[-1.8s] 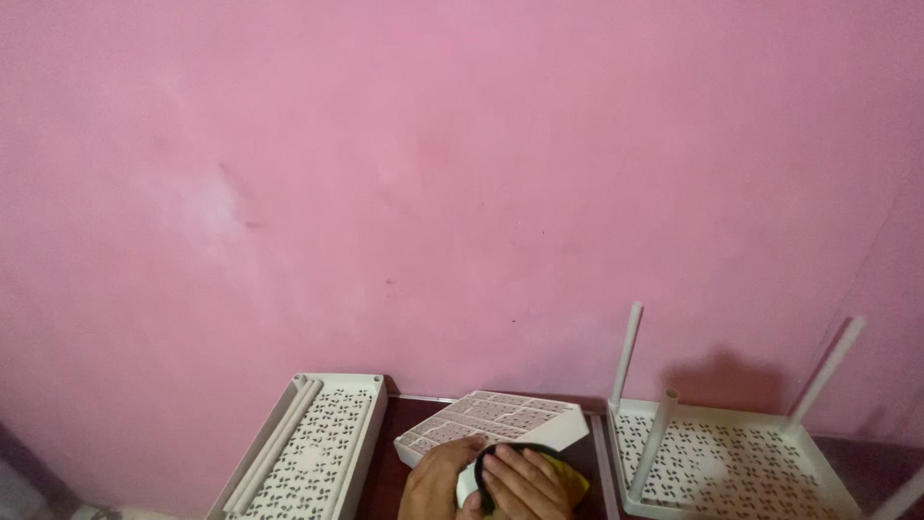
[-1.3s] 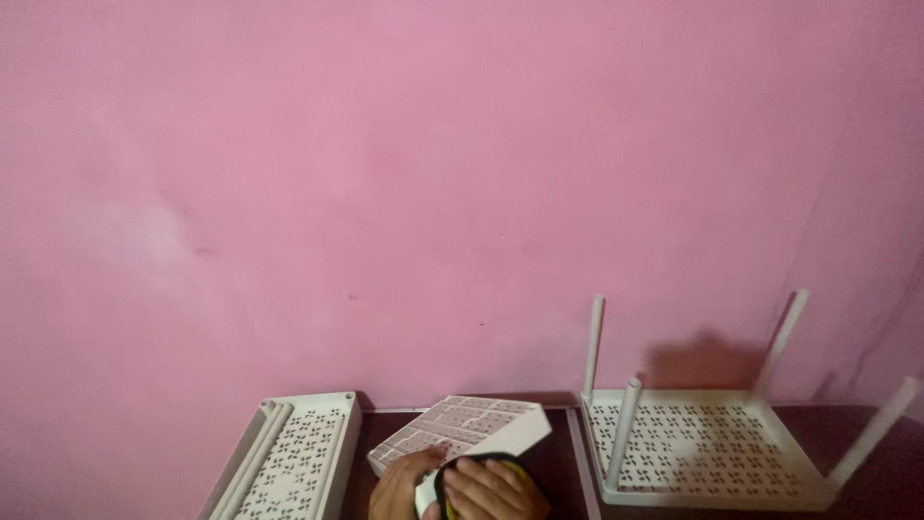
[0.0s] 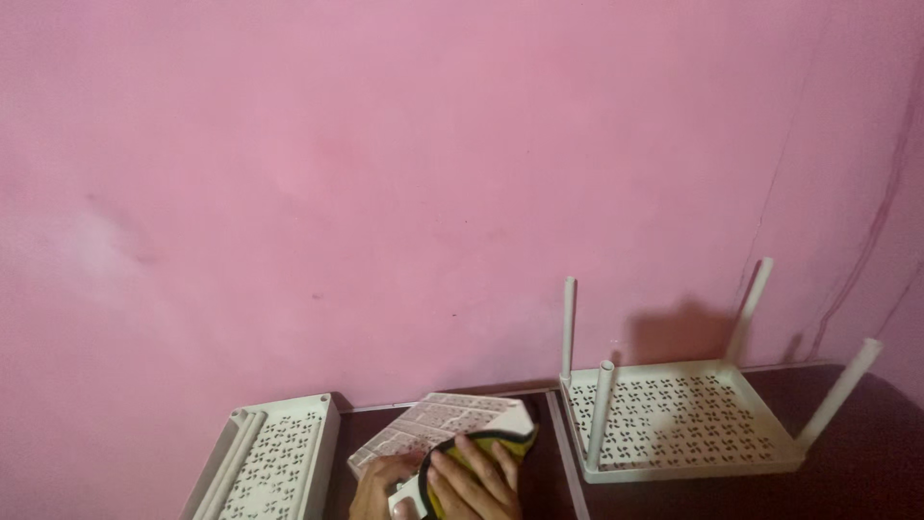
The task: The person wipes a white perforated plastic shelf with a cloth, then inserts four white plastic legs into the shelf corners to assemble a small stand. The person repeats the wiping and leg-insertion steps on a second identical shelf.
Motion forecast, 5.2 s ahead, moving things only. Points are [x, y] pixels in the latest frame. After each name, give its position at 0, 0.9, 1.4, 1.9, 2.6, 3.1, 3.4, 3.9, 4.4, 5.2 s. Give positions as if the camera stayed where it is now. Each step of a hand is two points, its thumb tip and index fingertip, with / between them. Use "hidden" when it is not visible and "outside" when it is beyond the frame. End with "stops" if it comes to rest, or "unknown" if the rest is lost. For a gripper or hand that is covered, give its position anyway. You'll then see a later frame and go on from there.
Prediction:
white perforated plastic shelf: [440, 438] [419, 468] [428, 483] [427, 478] [431, 479] [438, 479] [446, 462] [447, 451] [450, 428] [453, 442]
yellow cloth with black trim: [476, 465] [481, 483] [495, 485] [487, 507] outside outside outside outside [447, 514] outside
left hand: [399, 491]/[406, 471] [351, 511]/[356, 483] outside/[373, 472] outside/[361, 484] outside/[354, 484] outside/[365, 481] outside/[395, 468] [397, 513]/[376, 468] outside/[381, 481] outside
right hand: [437, 495]/[432, 473] [492, 443]/[481, 423] [484, 468]/[484, 459] [488, 482]/[500, 446] [506, 457]/[498, 442] [497, 462]/[492, 453] [461, 502]/[458, 487] [455, 478]/[435, 446] outside/[382, 507] [438, 506]/[407, 506]

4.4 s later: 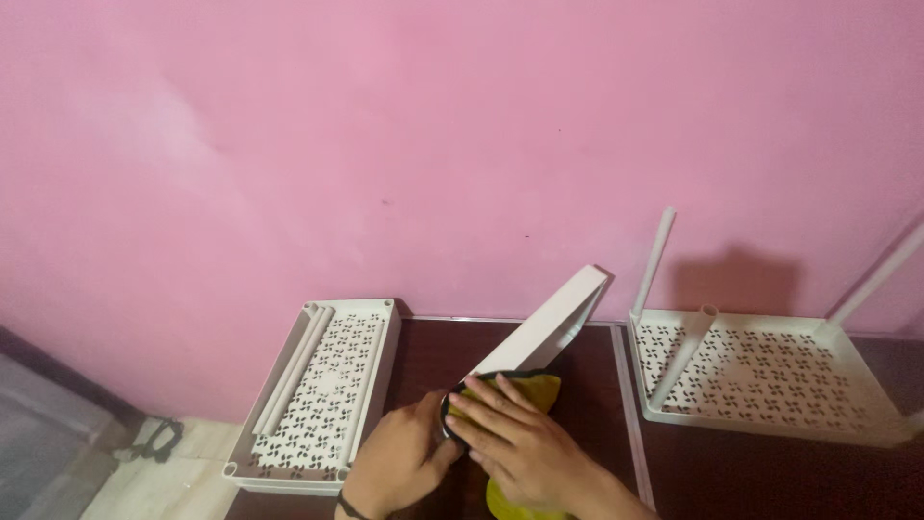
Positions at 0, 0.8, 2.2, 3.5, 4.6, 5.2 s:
white perforated plastic shelf: [523, 354] [527, 368] [539, 373] [521, 394] [507, 403] [496, 404]
yellow cloth with black trim: [514, 433] [517, 476] [496, 444] [552, 437] [566, 435] [546, 422]
left hand: [458, 436]/[451, 393] [462, 460]/[452, 443] [458, 451]/[450, 444] [468, 455]/[449, 396] [480, 410]/[435, 408] [484, 408]/[440, 406]
right hand: [474, 449]/[451, 416] [502, 424]/[473, 419] [498, 438]/[469, 446] [569, 352]/[546, 347] [557, 356]/[555, 340] [529, 381]/[522, 349]

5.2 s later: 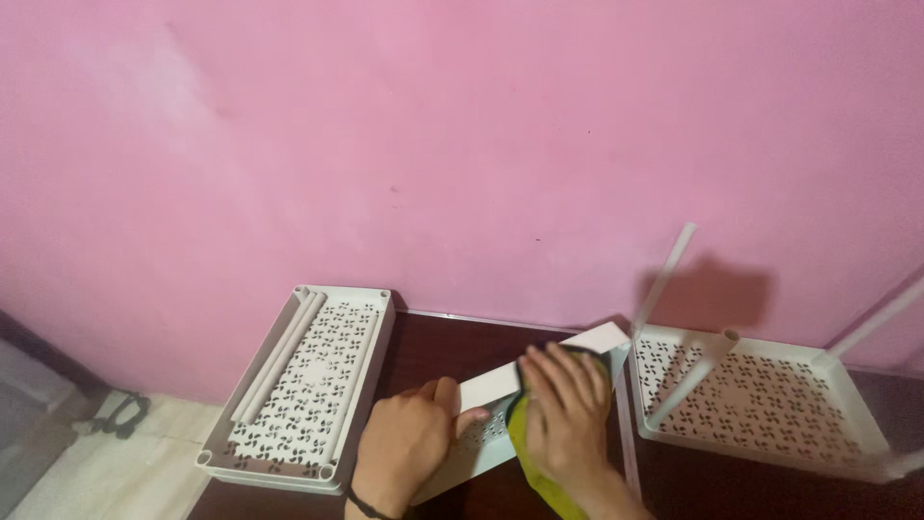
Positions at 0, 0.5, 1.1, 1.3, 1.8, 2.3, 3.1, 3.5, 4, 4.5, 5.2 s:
white perforated plastic shelf: [498, 409] [507, 413] [507, 409] [506, 412] [525, 393] [559, 404] [569, 391] [549, 397] [519, 396] [528, 399] [562, 389]
yellow cloth with black trim: [549, 430] [560, 443] [570, 424] [565, 452] [602, 420] [641, 432] [638, 424] [614, 439] [589, 444] [586, 471] [561, 480]
left hand: [486, 411]/[440, 407] [489, 417]/[440, 413] [492, 422]/[461, 374] [476, 409]/[451, 375] [455, 409]/[437, 374] [498, 447]/[493, 372] [528, 454]/[510, 396] [512, 450]/[495, 391] [465, 430]/[452, 379] [509, 464]/[495, 398] [521, 486]/[487, 416]
right hand: [533, 388]/[528, 354] [539, 393]/[546, 354] [516, 400]/[510, 380] [547, 377]/[537, 356] [618, 361]/[637, 333] [671, 378]/[665, 364] [546, 428]/[543, 401] [606, 388]/[590, 357] [608, 373]/[621, 344] [552, 456]/[551, 437] [552, 411]/[538, 385]

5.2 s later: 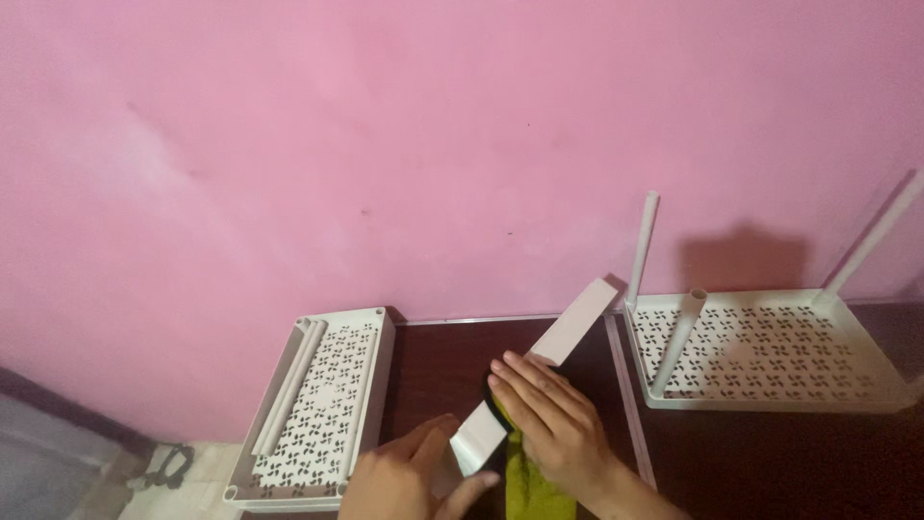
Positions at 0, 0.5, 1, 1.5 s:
white perforated plastic shelf: [523, 378] [526, 365] [523, 354] [511, 355]
yellow cloth with black trim: [531, 465] [510, 447] [514, 472] [521, 461]
left hand: [494, 478]/[456, 418] [457, 465]/[443, 443] [452, 450]/[435, 443] [456, 442]/[439, 432]
right hand: [516, 402]/[497, 379] [474, 468]/[446, 435] [494, 409]/[464, 399] [507, 386]/[480, 374]

